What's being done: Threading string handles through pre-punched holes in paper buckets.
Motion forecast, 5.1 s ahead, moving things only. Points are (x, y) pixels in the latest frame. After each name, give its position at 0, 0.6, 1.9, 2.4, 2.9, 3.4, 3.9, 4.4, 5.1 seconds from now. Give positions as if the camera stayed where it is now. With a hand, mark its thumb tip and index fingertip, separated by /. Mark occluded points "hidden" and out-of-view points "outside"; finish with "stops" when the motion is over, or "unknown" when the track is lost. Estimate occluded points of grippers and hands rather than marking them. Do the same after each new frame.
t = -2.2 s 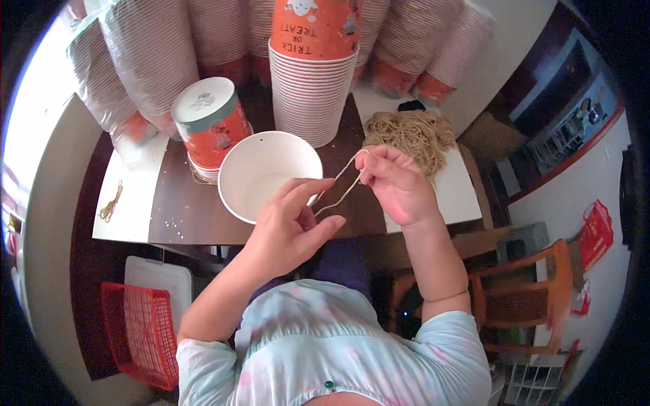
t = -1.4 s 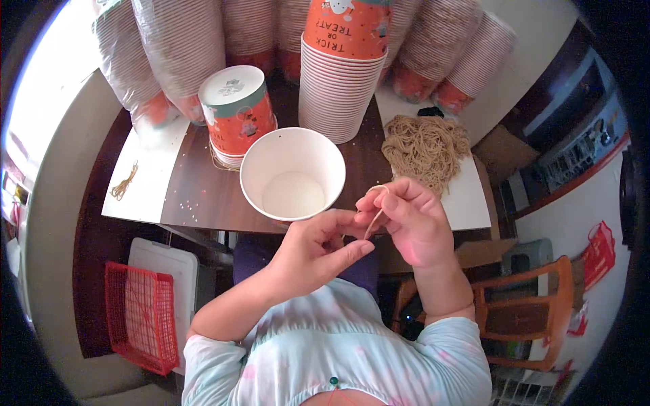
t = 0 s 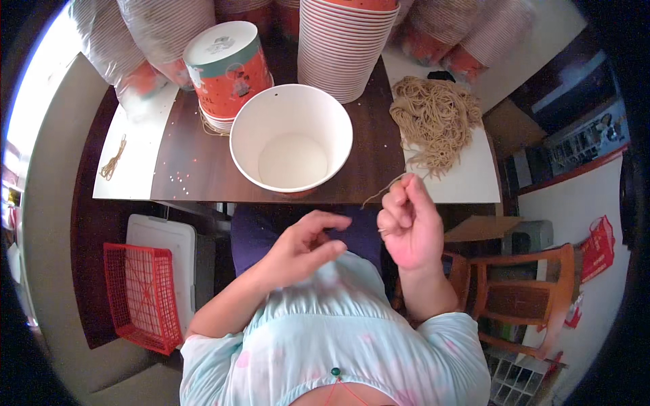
orange Halloween paper bucket: (291, 142) (291, 142) (291, 142) (291, 142) (291, 142) (291, 142) (322, 147) (327, 153) (329, 154)
piece of tan twine: (390, 186) (370, 222) (368, 235) (344, 241) (331, 231) (327, 233) (304, 107) (365, 117) (365, 120)
left hand: (343, 238)/(348, 236) (364, 250)/(370, 235) (330, 259)/(332, 263) (339, 250)/(339, 257) (327, 237)/(331, 250) (316, 244)/(316, 236) (269, 130)/(267, 113) (259, 128)/(269, 127) (269, 135)/(275, 130)
right hand: (418, 177)/(409, 186) (401, 187)/(393, 194) (419, 183)/(412, 186) (335, 266)/(335, 214) (340, 240)/(342, 233) (339, 234)/(338, 224) (296, 110)/(300, 113) (290, 127)/(295, 131) (283, 128)/(290, 133)

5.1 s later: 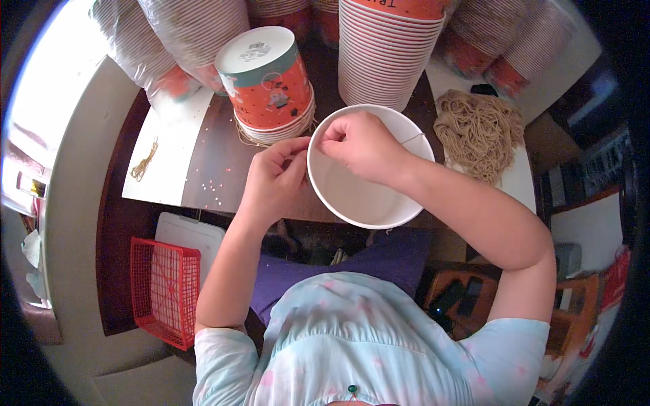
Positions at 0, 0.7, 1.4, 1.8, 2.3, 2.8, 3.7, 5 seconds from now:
orange Halloween paper bucket: (369, 173) (376, 175) (357, 152) (359, 162) (354, 170) (360, 163) (295, 154) (289, 154)
piece of tan twine: (408, 140) (351, 163) (314, 179) (330, 209) (331, 220) (335, 214) (309, 217) (318, 205)
left hand: (307, 151)/(313, 146) (305, 169)/(307, 171) (295, 181)/(303, 175) (317, 210)/(318, 193) (289, 229)/(311, 186) (339, 248)/(326, 193) (304, 218)/(288, 205) (307, 220)/(308, 213)
right hand: (322, 145)/(329, 150) (356, 185)/(352, 137) (366, 194)/(366, 179) (323, 261)/(319, 250) (325, 249)/(335, 241) (345, 241)/(351, 239) (313, 215)/(308, 213) (328, 200)/(319, 197)

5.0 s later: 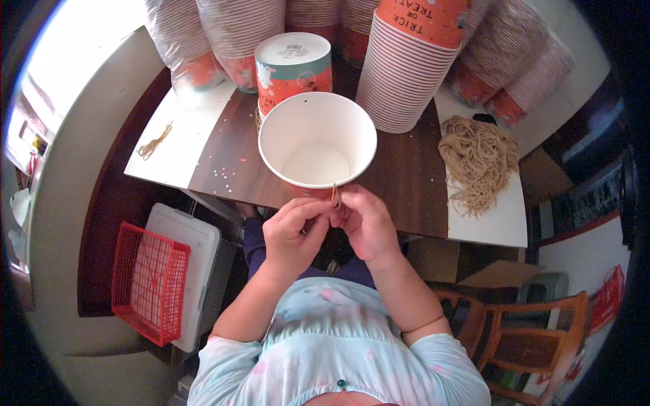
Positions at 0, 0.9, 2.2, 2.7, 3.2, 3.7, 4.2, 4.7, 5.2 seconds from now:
orange Halloween paper bucket: (317, 145) (309, 142) (385, 146) (385, 146) (385, 146) (385, 146) (385, 146) (390, 152) (389, 155)
piece of tan twine: (335, 198) (326, 197) (375, 136) (369, 154) (367, 164) (370, 162) (372, 133) (390, 178) (389, 177)
left hand: (323, 211)/(326, 203) (317, 205)/(308, 188) (373, 130)/(378, 103) (349, 184)/(357, 165) (357, 160)/(347, 109) (355, 161)/(362, 177) (348, 130)/(344, 114) (336, 126)/(342, 117) (335, 132)/(341, 123)
right hand: (345, 194)/(336, 192) (350, 193)/(361, 172) (350, 160)/(343, 128) (393, 156)/(391, 139) (358, 185)/(352, 121) (371, 172)/(368, 161) (373, 138)/(375, 131) (357, 125)/(360, 127) (350, 127)/(352, 131)

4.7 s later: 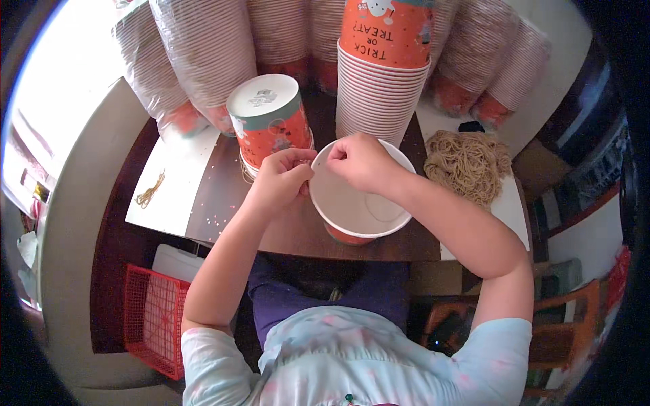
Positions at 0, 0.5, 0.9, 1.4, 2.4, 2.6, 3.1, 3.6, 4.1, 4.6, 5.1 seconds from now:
orange Halloween paper bucket: (361, 193) (361, 195) (373, 199) (354, 213) (345, 222) (349, 225) (315, 215) (282, 206) (287, 203) (277, 207) (280, 201)
piece of tan twine: (372, 211) (371, 210) (418, 183) (394, 187) (331, 221) (316, 230) (309, 253) (287, 247) (289, 215) (283, 219) (285, 230)
left hand: (311, 169)/(318, 156) (310, 174)/(318, 163) (325, 207)/(325, 201) (311, 246)/(312, 248) (312, 249)/(312, 247) (313, 256)/(312, 252) (308, 261)/(303, 259) (301, 258)/(294, 257) (300, 258)/(296, 251) (301, 260)/(299, 256) (291, 251)/(291, 249)
right hand: (333, 163)/(336, 164) (326, 166)/(330, 169) (336, 202)/(338, 203) (372, 260)/(361, 228) (343, 246)/(343, 234) (329, 250)/(331, 244) (331, 269)/(332, 258) (316, 246)/(302, 244) (316, 244)/(307, 245) (314, 240)/(304, 243) (319, 241)/(330, 229)

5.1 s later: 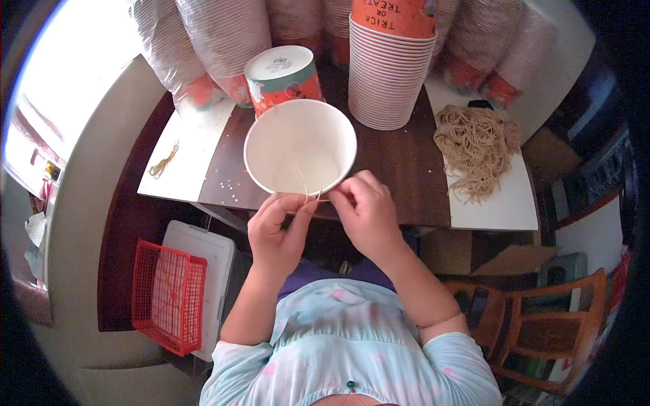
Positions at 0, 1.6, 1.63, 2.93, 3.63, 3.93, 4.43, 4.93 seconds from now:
orange Halloween paper bucket: (301, 149) (255, 24) (253, 23) (290, 83) stops
orange Halloween paper bucket: (394, 15) (394, 15) (394, 15) outside (472, 21) (367, 136) (347, 151) (347, 151)
piece of tan twine: hidden hidden hidden hidden hidden hidden (448, 172) (439, 97)
left hand: (308, 202)/(308, 200) (224, 107)/(213, 58) (224, 104)/(212, 55) (408, 60)/(350, 15) (413, 89)/(375, 22) (361, 185)/(363, 172) (347, 203)/(358, 177) (433, 96)/(420, 70)
right hand: (335, 196)/(346, 184) (336, 84)/(343, 23) (327, 71)/(336, 19) outside (540, 63)/(529, 48) (427, 184)/(426, 181) (450, 175)/(455, 172) (440, 72)/(440, 77)

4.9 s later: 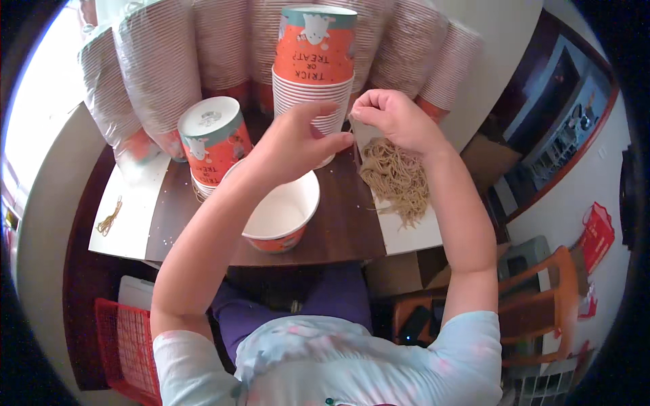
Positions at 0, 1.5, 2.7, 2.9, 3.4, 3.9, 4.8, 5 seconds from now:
orange Halloween paper bucket: (274, 206) (274, 206) (274, 206) (274, 206) (274, 206) (274, 206) (284, 220) (283, 223)
piece of tan twine: (354, 137) (354, 160) (290, 303) (293, 299) (298, 293) (327, 231) (330, 261) (329, 264)
left hand: (345, 139)/(334, 113) (304, 177)/(306, 185) (293, 269)/(303, 281) (292, 271)/(302, 285) (291, 286)/(294, 289) (237, 187)/(235, 168) (251, 185)/(251, 184) (253, 187)/(253, 187)
right hand: (353, 112)/(354, 116) (410, 142)/(405, 147) (303, 279)/(297, 266) (304, 281)/(298, 273) (302, 284)/(300, 277) (316, 180)/(320, 176) (297, 180)/(299, 178) (296, 182)/(298, 180)

